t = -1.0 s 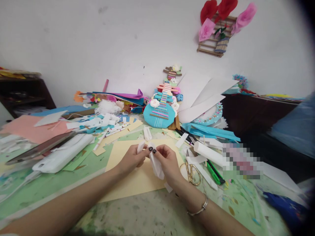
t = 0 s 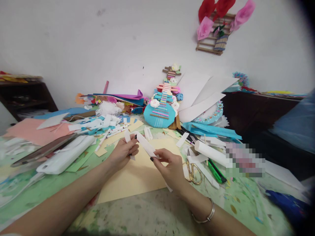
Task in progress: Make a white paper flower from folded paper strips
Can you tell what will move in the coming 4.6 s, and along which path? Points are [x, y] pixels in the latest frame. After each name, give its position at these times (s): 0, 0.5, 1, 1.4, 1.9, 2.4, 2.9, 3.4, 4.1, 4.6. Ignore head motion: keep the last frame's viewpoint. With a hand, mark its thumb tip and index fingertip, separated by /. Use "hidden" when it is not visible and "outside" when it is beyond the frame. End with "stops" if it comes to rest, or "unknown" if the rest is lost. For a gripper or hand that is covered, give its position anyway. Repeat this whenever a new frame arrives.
folded white paper strip bundle: [129, 142] [127, 141] [128, 141] [127, 142] [128, 143] [130, 143] [135, 145] [132, 143] [141, 148] [140, 145]
white paper strip: [146, 146] [144, 145] [144, 146] [145, 146] [147, 145] [145, 147] [150, 153] [151, 155] [151, 148] [150, 149]
left hand: [140, 139]/[137, 142] [139, 137]/[136, 140] [140, 137]/[137, 140] [140, 137]/[136, 141] [140, 140]/[136, 141] [144, 141]/[137, 146] [150, 149]/[146, 154] [146, 144]/[145, 147] [153, 151]/[151, 154] [151, 148]/[149, 156]
right hand: [154, 158]/[152, 155] [155, 157]/[152, 151] [156, 157]/[150, 151] [153, 155]/[153, 151] [157, 153]/[156, 148] [155, 153]/[154, 151] [151, 156]/[149, 153] [153, 154]/[148, 153] [155, 152]/[156, 157] [155, 157]/[153, 155]

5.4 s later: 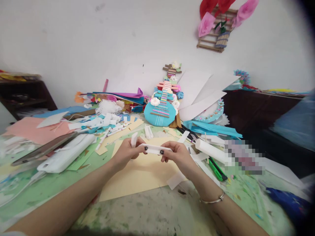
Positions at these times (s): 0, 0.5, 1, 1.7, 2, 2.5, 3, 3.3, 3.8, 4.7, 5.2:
folded white paper strip bundle: [134, 142] [132, 141] [131, 142] [133, 142] [136, 141] [137, 148] [139, 148] [138, 148] [138, 149] [139, 150] [139, 152]
white paper strip: [154, 149] [154, 146] [155, 146] [150, 148] [152, 141] [147, 148] hidden hidden hidden hidden hidden
left hand: [148, 147]/[146, 148] [146, 144]/[148, 141] [143, 146]/[147, 143] [147, 142]/[147, 139] [143, 139]/[146, 141] [149, 143]/[146, 147] [153, 149]/[146, 149] [151, 143]/[144, 149] [153, 149]/[147, 147] [148, 139]/[148, 141] [150, 142]/[148, 144]
right hand: [162, 152]/[160, 149] [166, 146]/[164, 144] [169, 148]/[165, 144] [156, 155]/[155, 156] [156, 153]/[153, 153] [151, 156]/[148, 157] [146, 158]/[144, 163] [143, 160]/[142, 164] [143, 162]/[145, 166] [142, 166]/[151, 170] [145, 175]/[150, 175]

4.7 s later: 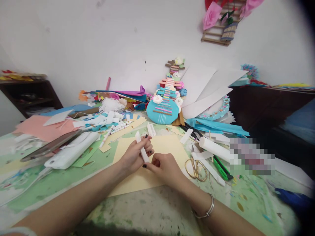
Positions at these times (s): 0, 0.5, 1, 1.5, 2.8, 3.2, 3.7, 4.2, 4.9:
folded white paper strip bundle: [142, 148] [142, 149] [152, 151] [154, 153] [158, 157] [159, 157] [158, 156] [159, 158] [153, 159]
left hand: [151, 137]/[151, 139] [153, 139]/[151, 142] [162, 163]/[158, 153] [160, 168]/[161, 154] [163, 163]/[159, 167] [162, 163]/[162, 166] [160, 159]/[160, 160] [161, 161]/[160, 167] [163, 160]/[156, 165]
right hand: [145, 164]/[154, 168] [148, 172]/[153, 173] [158, 156]/[157, 151] [158, 158]/[156, 151] [163, 157]/[159, 157] [163, 157]/[157, 155] [163, 155]/[156, 154] [164, 157]/[158, 157] [166, 148]/[160, 147]

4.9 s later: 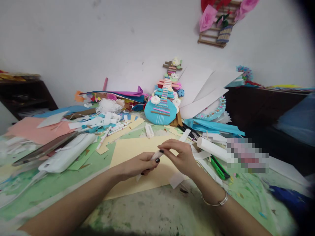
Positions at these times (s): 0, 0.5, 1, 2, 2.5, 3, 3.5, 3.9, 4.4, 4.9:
folded white paper strip bundle: [152, 161] [129, 142] [128, 142] [135, 145] stops
white paper strip: [149, 131] [149, 130] [146, 129] [158, 151] [157, 149] [160, 152] [160, 149] [159, 150] [160, 149] [159, 147]
left hand: [161, 161]/[154, 166] [138, 135]/[130, 141] [136, 136]/[133, 138] [149, 146]/[138, 143] [148, 146]/[136, 142] [150, 148]/[138, 144] [147, 144]/[136, 143] [148, 146]/[139, 144] [150, 144]/[138, 145] [147, 143]/[136, 143]
right hand: [164, 149]/[159, 148] [150, 137]/[154, 137] [151, 136]/[152, 138] [170, 161]/[171, 160] [168, 158]/[165, 154] [170, 153]/[168, 154] [170, 151]/[169, 152] [169, 151]/[169, 153] [170, 150]/[168, 151] [172, 149]/[168, 143]

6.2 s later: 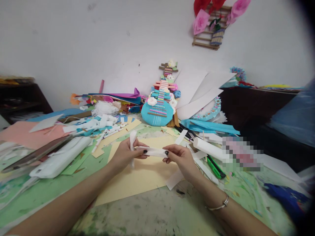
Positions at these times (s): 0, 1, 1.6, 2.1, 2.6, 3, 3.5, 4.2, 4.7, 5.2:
folded white paper strip bundle: [132, 147] [131, 149] [136, 146] [137, 146] [144, 154] [150, 161] [154, 164] [155, 160] [155, 157] [154, 157]
white paper strip: [155, 152] [155, 151] [154, 155] [153, 156] [158, 156] [154, 163] hidden hidden hidden hidden
left hand: [147, 149]/[136, 147] [144, 151]/[133, 148] [150, 154]/[137, 151] [152, 156]/[139, 152] [149, 144]/[152, 153] [154, 149]/[162, 152] [162, 159]/[166, 156] [155, 165]/[162, 154] [148, 158]/[153, 157] [151, 162]/[155, 150]
right hand: [166, 151]/[163, 150] [170, 153]/[165, 151] [162, 159]/[159, 154] [163, 161]/[157, 162] [158, 156]/[156, 158] [151, 163]/[153, 161] [150, 164]/[152, 160] [158, 160]/[150, 156] [163, 159]/[157, 155] [163, 159]/[152, 154]

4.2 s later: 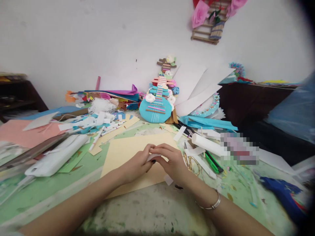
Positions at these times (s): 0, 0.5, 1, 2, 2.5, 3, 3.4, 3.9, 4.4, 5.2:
folded white paper strip bundle: [153, 157] [153, 154] [152, 153] [148, 153] [147, 155] [146, 156] [151, 157] [143, 147] [144, 144] [145, 139]
left hand: [153, 161]/[160, 151] [146, 154]/[151, 153] [149, 158]/[153, 147] [141, 156]/[142, 155] [138, 157]/[141, 155] [146, 157]/[147, 156] [153, 159]/[149, 161] [148, 148]/[148, 152] [147, 146]/[145, 149] [144, 141]/[145, 146]
right hand: [155, 156]/[148, 153] [161, 155]/[155, 151] [161, 156]/[151, 151] [161, 155]/[151, 151] [161, 154]/[152, 150] [156, 156]/[148, 156] [157, 157]/[152, 159] [122, 131]/[120, 132] [114, 130]/[116, 130] [150, 80]/[151, 83]

